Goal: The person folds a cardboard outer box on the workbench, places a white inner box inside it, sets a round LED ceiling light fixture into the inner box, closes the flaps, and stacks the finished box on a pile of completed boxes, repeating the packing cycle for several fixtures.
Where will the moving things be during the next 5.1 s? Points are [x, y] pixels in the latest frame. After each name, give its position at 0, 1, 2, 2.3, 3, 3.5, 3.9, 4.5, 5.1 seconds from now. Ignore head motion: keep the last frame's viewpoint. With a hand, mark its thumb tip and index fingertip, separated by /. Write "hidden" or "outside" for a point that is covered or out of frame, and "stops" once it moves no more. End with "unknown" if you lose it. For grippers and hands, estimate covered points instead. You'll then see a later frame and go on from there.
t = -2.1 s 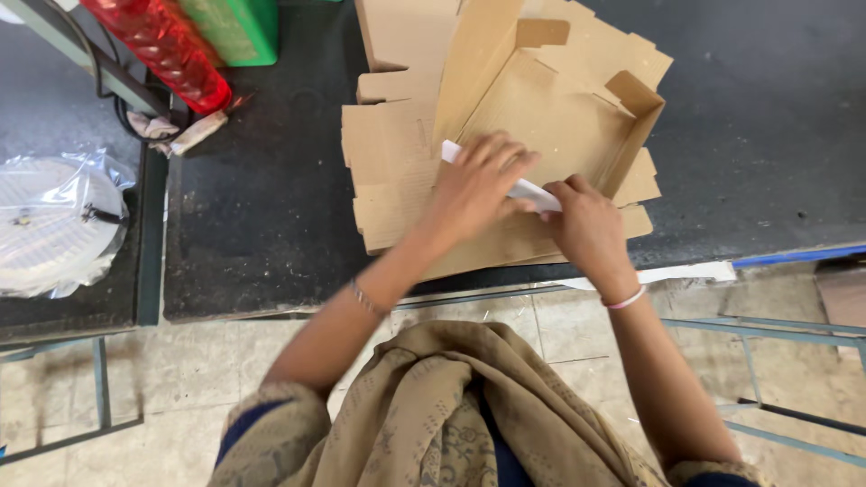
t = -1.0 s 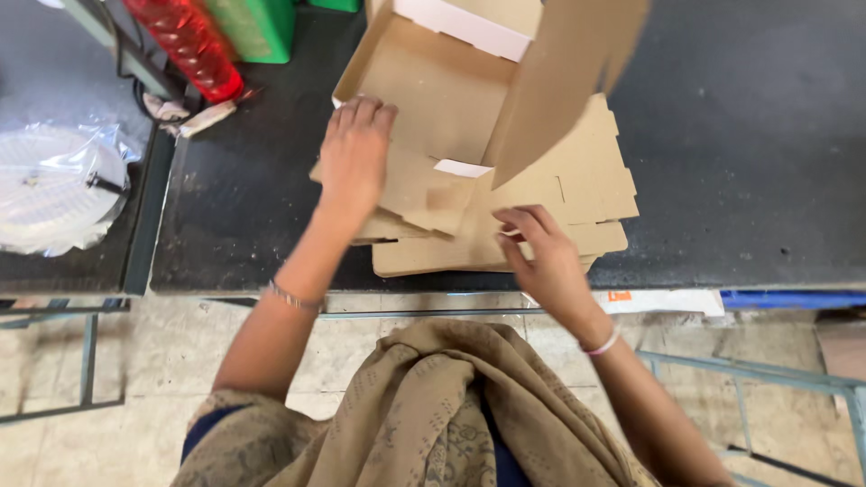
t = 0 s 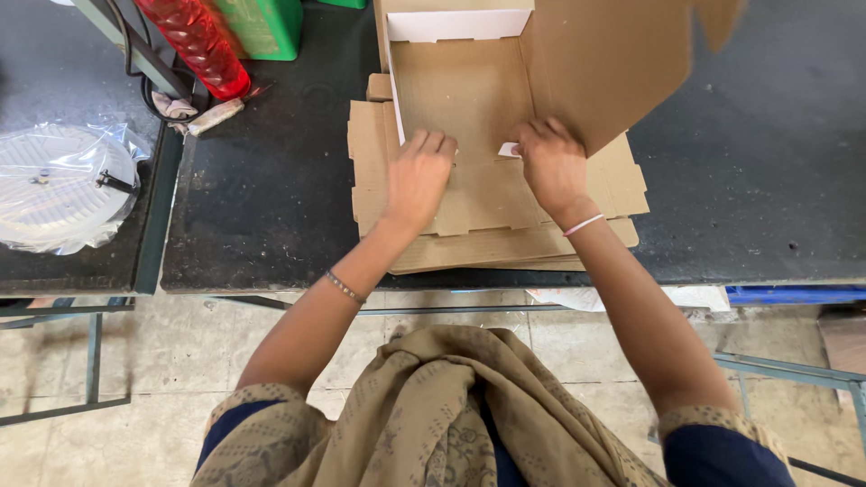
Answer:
left hand: [448, 160]/[452, 149] [452, 168]/[450, 149] [446, 147]/[446, 112] [441, 159]/[439, 112] [474, 160]/[475, 107] [479, 171]/[502, 130] [494, 155]/[497, 138] [507, 175]/[510, 154] [505, 163]/[507, 151]
right hand: [520, 145]/[520, 144] [559, 161]/[539, 150] [531, 118]/[514, 93] [532, 177]/[534, 181] [529, 153]/[527, 145] [524, 167]/[521, 154] [520, 179]/[522, 165] [525, 173]/[530, 166] [512, 189]/[510, 144]

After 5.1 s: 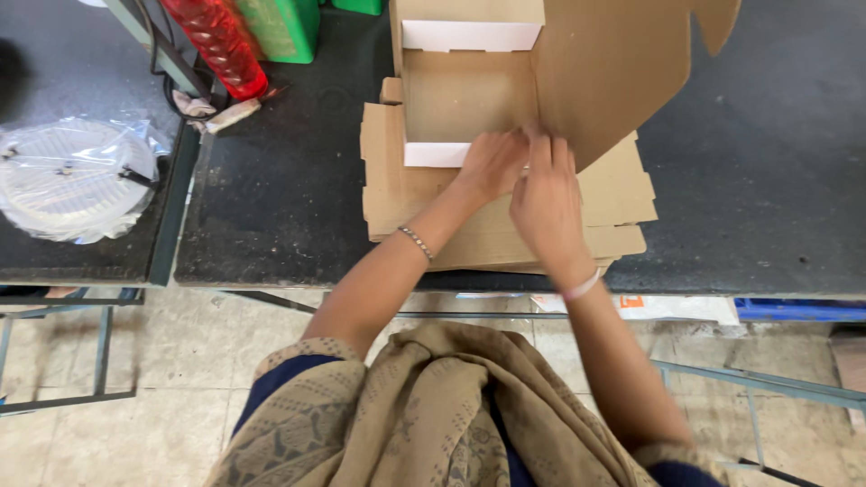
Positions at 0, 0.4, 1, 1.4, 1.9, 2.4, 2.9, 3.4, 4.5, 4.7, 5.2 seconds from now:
white and brown folding cardboard box: [476, 95] [468, 95] [484, 101] [490, 122] [520, 138] [520, 138] [520, 138] [520, 138] [503, 126] [504, 149] [505, 140]
round white LED light in plastic wrap: [74, 176] [74, 176] [74, 176] [74, 176] [146, 174] [281, 196] [340, 197] [544, 143] [493, 149] hidden hidden
left hand: [523, 159]/[525, 147] [472, 170]/[457, 155] [507, 195]/[506, 175] [363, 178]/[347, 147] [62, 172]/[56, 181] [244, 192]/[204, 181] [273, 181]/[263, 164] [394, 113]/[365, 73] [412, 80]/[428, 6] [412, 149]/[434, 130] [440, 217]/[438, 143]
right hand: [535, 183]/[533, 136] [517, 166]/[513, 157] [560, 132]/[541, 122] [517, 196]/[514, 179] [283, 203]/[283, 177] [311, 188]/[333, 170] [373, 186]/[392, 168] [589, 148]/[617, 131] [608, 103]/[603, 54] [591, 159]/[576, 128] [558, 227]/[573, 153]

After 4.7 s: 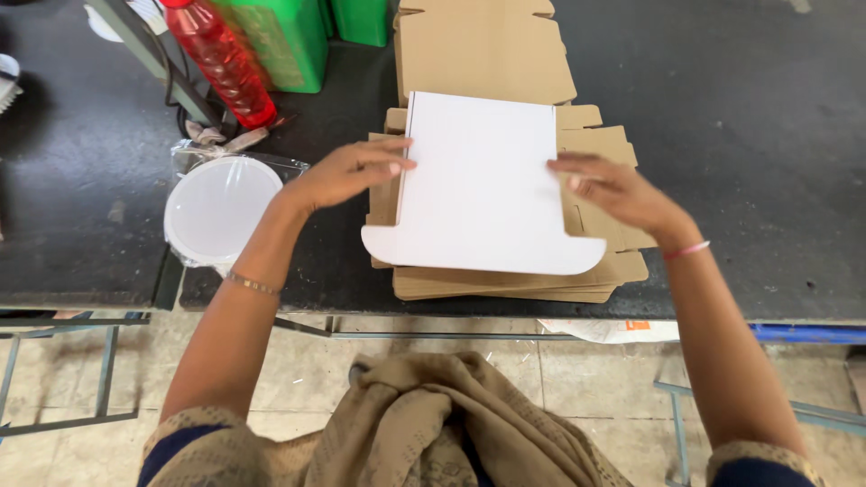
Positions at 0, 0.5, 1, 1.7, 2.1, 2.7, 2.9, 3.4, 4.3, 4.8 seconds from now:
white and brown folding cardboard box: [480, 179] [481, 170] [508, 98] [509, 85] [513, 85] [509, 88] [513, 90] [515, 86] [519, 93] [521, 99]
left hand: [392, 179]/[415, 160] [420, 244]/[416, 173] [446, 28]/[418, 17] outside outside outside outside/[420, 5] outside [468, 10]/[452, 10] [457, 115]/[451, 52]
right hand: [566, 188]/[552, 158] [536, 254]/[549, 182] [632, 56]/[645, 32] [646, 19]/[654, 1] [644, 28]/[652, 7] [640, 25]/[651, 6] [641, 39]/[650, 21] [661, 24]/[662, 10] [657, 62]/[665, 31] [617, 133]/[642, 85]

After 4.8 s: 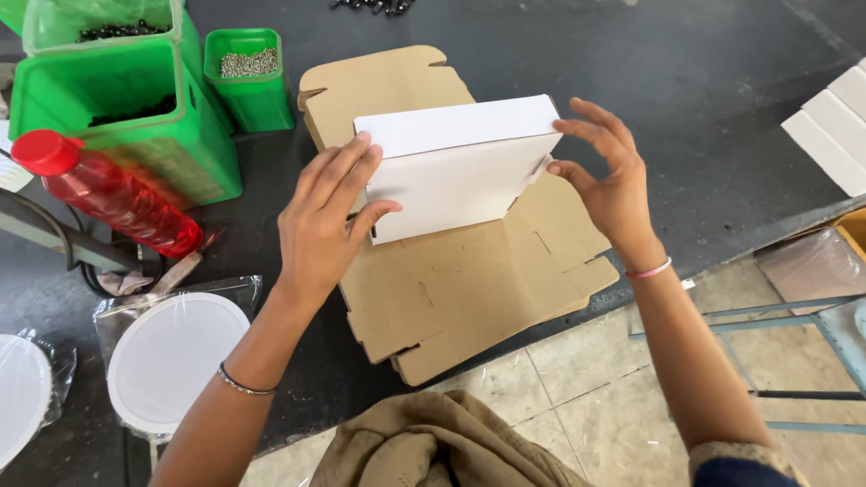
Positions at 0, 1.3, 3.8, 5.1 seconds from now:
white and brown folding cardboard box: [457, 169] [792, 145] hidden hidden
left hand: [399, 201]/[376, 147] [803, 268]/outside [323, 338]/[303, 325] [356, 310]/[320, 299]
right hand: [548, 168]/[558, 123] [855, 218]/[785, 197] unknown

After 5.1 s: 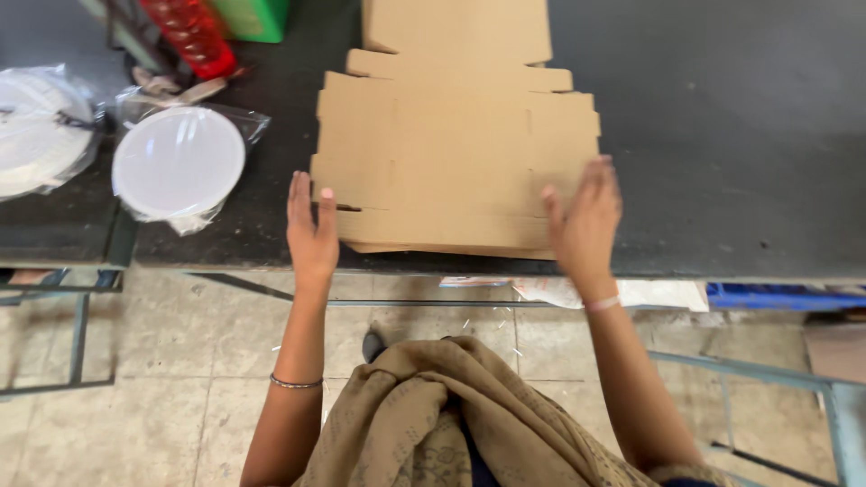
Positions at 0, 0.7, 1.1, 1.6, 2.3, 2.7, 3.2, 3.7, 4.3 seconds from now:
left hand: [329, 194]/[304, 175] [321, 176]/[320, 162] [382, 196]/[373, 151] [444, 201]/[433, 156] [413, 83]/[370, 69] [438, 104]/[440, 86] [377, 22]/[391, 62] [343, 256]/[343, 234] [390, 221]/[388, 185]
right hand: [536, 199]/[573, 168] [639, 174]/[622, 155] [569, 197]/[583, 138] [481, 183]/[488, 163] [530, 107]/[554, 88] [493, 114]/[501, 95] [578, 43]/[548, 83] [554, 261]/[549, 250] [463, 251]/[452, 223]

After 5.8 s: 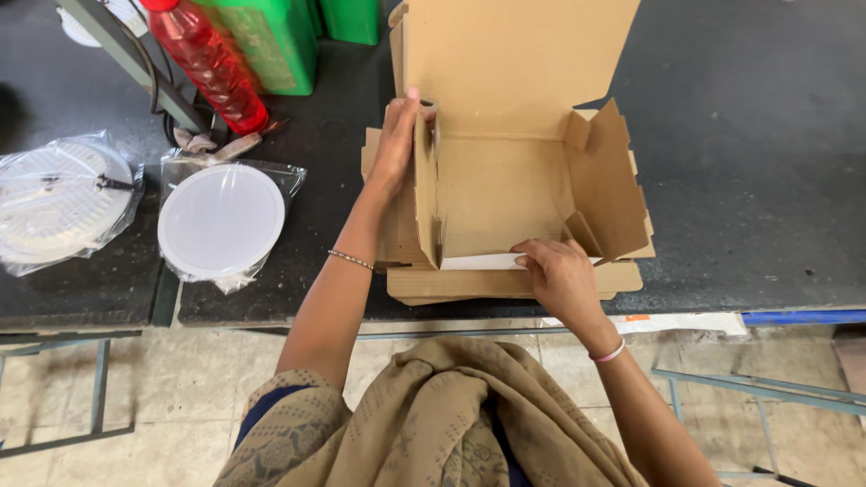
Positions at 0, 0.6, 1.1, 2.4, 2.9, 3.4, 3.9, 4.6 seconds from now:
white and brown folding cardboard box: [503, 183] [513, 184] [517, 187] [549, 174] [493, 160] [497, 157] [496, 140] [491, 150]
left hand: [413, 92]/[426, 115] [444, 136]/[443, 130] [451, 156]/[432, 123] [470, 193]/[473, 180] [493, 225]/[490, 216] [513, 256]/[484, 236] [476, 191]/[478, 160] [514, 217]/[501, 213]
right hand: [528, 260]/[518, 252] [484, 276]/[456, 230] [481, 278]/[493, 265] [514, 259]/[517, 231] [583, 224]/[583, 212] [585, 226]/[563, 211] [563, 185]/[538, 152] [538, 219]/[537, 196]

